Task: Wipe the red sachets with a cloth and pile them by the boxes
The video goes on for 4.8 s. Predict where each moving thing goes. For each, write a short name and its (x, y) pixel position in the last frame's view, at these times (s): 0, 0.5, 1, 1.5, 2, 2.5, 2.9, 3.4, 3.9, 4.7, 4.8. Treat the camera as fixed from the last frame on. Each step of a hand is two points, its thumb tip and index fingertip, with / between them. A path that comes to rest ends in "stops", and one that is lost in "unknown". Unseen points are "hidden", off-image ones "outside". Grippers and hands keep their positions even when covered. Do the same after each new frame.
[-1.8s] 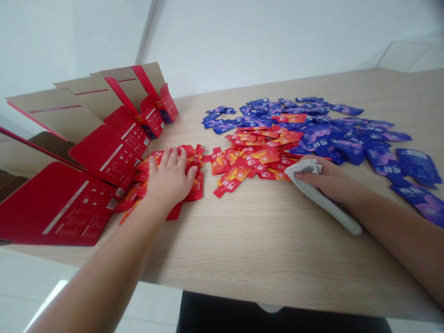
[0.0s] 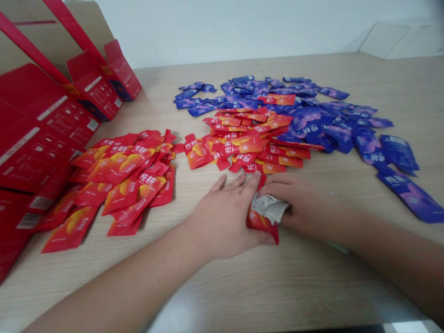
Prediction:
white cloth: (271, 208) (275, 185) (276, 182) (277, 188) (276, 202) (274, 205) (269, 203) (278, 198) (270, 194) (277, 208) (269, 220)
red sachet: (262, 216) (263, 215) (260, 213) (262, 210) (266, 212) (266, 217) (265, 218) (265, 213) (267, 213) (262, 213) (261, 206)
left hand: (273, 239)/(260, 176) (270, 258)/(260, 179) (267, 250)/(258, 177) (269, 243)/(256, 176) (275, 240)/(261, 175) (270, 235)/(260, 178) (270, 234)/(261, 177) (266, 237)/(260, 177) (268, 238)/(260, 179) (262, 220)/(256, 177) (260, 219)/(256, 178)
right hand: (271, 209)/(257, 205) (273, 193)/(264, 182) (271, 192)/(267, 167) (271, 195)/(261, 183) (279, 209)/(261, 197) (278, 214)/(266, 188) (272, 210)/(266, 209) (280, 208)/(270, 201) (274, 200)/(262, 198) (278, 213)/(268, 211) (273, 223)/(265, 225)

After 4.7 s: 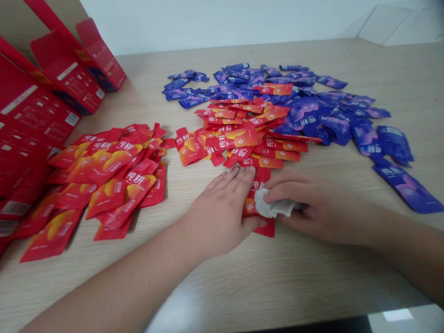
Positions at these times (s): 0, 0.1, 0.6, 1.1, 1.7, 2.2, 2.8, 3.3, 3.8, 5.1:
white cloth: (273, 204) (265, 217) (263, 180) (268, 189) (266, 180) (266, 218) (264, 180) (267, 236) (263, 203) (268, 188)
red sachet: (258, 209) (257, 202) (260, 206) (259, 210) (260, 208) (255, 200) (261, 207) (256, 201) (261, 214) (263, 209)
left hand: (258, 217)/(252, 172) (256, 216)/(252, 174) (258, 220)/(256, 171) (264, 236)/(255, 173) (266, 237)/(254, 172) (268, 238)/(255, 173) (270, 240)/(255, 172) (256, 235)/(256, 177) (264, 236)/(254, 173) (265, 232)/(255, 175)
right hand: (274, 210)/(264, 208) (269, 220)/(261, 222) (269, 186)/(255, 182) (272, 194)/(259, 188) (268, 183)/(256, 178) (271, 222)/(260, 221) (267, 183)/(257, 179) (280, 237)/(262, 246) (266, 206)/(255, 206) (266, 191)/(258, 189)

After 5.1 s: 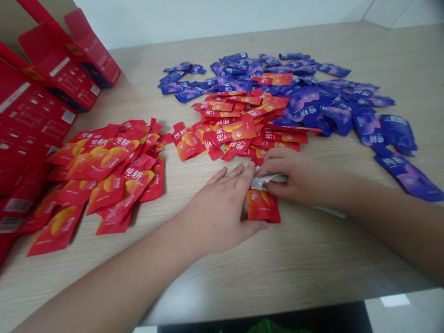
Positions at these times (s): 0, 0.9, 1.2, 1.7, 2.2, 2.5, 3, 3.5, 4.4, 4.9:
white cloth: (266, 181) (267, 219) (264, 185) (292, 166) (295, 166) (290, 168) (286, 167) (278, 166) (262, 184) (270, 175)
red sachet: (262, 203) (255, 194) (261, 204) (266, 196) (252, 187) (262, 202) (253, 204) (256, 201) (258, 199) (258, 197)
left hand: (264, 224)/(254, 169) (264, 224)/(253, 166) (268, 228)/(253, 161) (277, 245)/(278, 205) (236, 188)/(252, 170) (252, 204)/(252, 190) (267, 227)/(258, 185) (270, 247)/(253, 160) (256, 228)/(252, 166) (259, 213)/(250, 164)
right hand: (265, 185)/(256, 183) (276, 221)/(260, 226) (265, 188)/(252, 185) (274, 152)/(272, 153) (280, 156)/(275, 150) (276, 163)/(268, 157) (274, 165)/(267, 159) (274, 168)/(269, 150) (262, 189)/(255, 187) (268, 184)/(259, 177)

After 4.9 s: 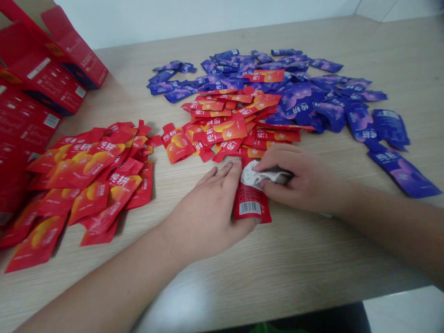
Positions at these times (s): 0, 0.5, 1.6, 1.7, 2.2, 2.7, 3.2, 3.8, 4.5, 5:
white cloth: (262, 177) (254, 179) (257, 189) (258, 183) (261, 174) (256, 191) (260, 177) (260, 165) (287, 152) (285, 151)
red sachet: (251, 199) (253, 198) (254, 208) (255, 204) (255, 200) (251, 193) (251, 180) (250, 174) (260, 166) (245, 194)
left hand: (252, 216)/(242, 166) (251, 216)/(242, 164) (259, 224)/(247, 168) (259, 222)/(245, 168) (261, 218)/(243, 169) (261, 225)/(244, 167) (256, 213)/(244, 185) (258, 221)/(250, 204) (278, 196)/(259, 176) (231, 194)/(228, 193)
right hand: (260, 186)/(251, 178) (254, 182)/(245, 178) (258, 192)/(248, 189) (259, 186)/(248, 181) (262, 183)/(249, 176) (260, 194)/(249, 193) (258, 181)/(245, 177) (255, 169)/(246, 166) (272, 133)/(271, 134) (272, 132)/(273, 132)

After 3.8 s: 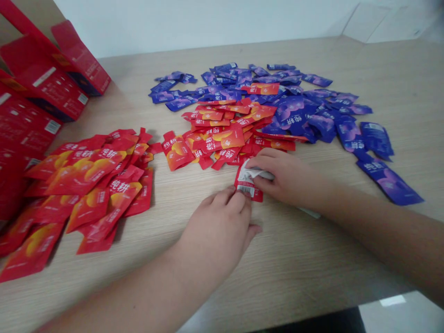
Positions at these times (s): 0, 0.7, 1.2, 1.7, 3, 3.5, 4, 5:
white cloth: (257, 173) (282, 161) (281, 160) (281, 162) (250, 161) (251, 162) (259, 161) (265, 171)
red sachet: (248, 181) (256, 172) (243, 196) (82, 185) hidden hidden (91, 200) (91, 200)
red sachet: (262, 89) (262, 89) (262, 89) (262, 89) (267, 82) (268, 78) (267, 208) (252, 214)
left hand: (255, 228)/(247, 211) (275, 203)/(256, 183) (230, 201)/(226, 200) (118, 182)/(107, 167) (259, 104)/(255, 98) (267, 90)/(261, 84) (270, 243)/(272, 183) (265, 255)/(258, 192)
right hand: (252, 176)/(244, 173) (268, 143)/(267, 144) (269, 142)/(269, 142) (266, 144)/(266, 144) (252, 167)/(243, 159) (250, 166)/(242, 157) (254, 165)/(248, 157) (265, 177)/(258, 165)

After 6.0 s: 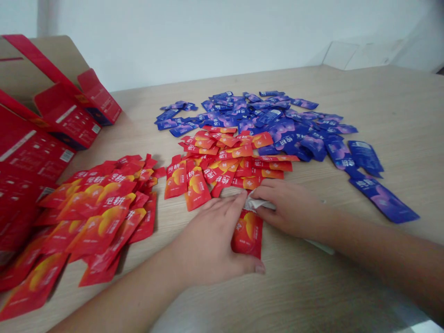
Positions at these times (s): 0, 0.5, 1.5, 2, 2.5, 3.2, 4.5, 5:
white cloth: (258, 203) (253, 235) (264, 209) (262, 207) (267, 212) (264, 200) (277, 197) (285, 202)
red sachet: (248, 232) (248, 224) (252, 237) (253, 237) (252, 239) (253, 234) (256, 221) (247, 217)
left hand: (264, 271)/(248, 194) (255, 251)/(244, 189) (260, 279)/(250, 191) (262, 275)/(250, 195) (260, 279)/(251, 194) (259, 275)/(249, 194) (274, 278)/(265, 232) (235, 222)/(239, 219)
right hand: (255, 207)/(252, 205) (257, 239)/(249, 237) (264, 217)/(255, 210) (261, 211)/(250, 207) (264, 218)/(255, 213) (261, 202)/(256, 198) (256, 184)/(260, 188) (269, 189)/(272, 186)

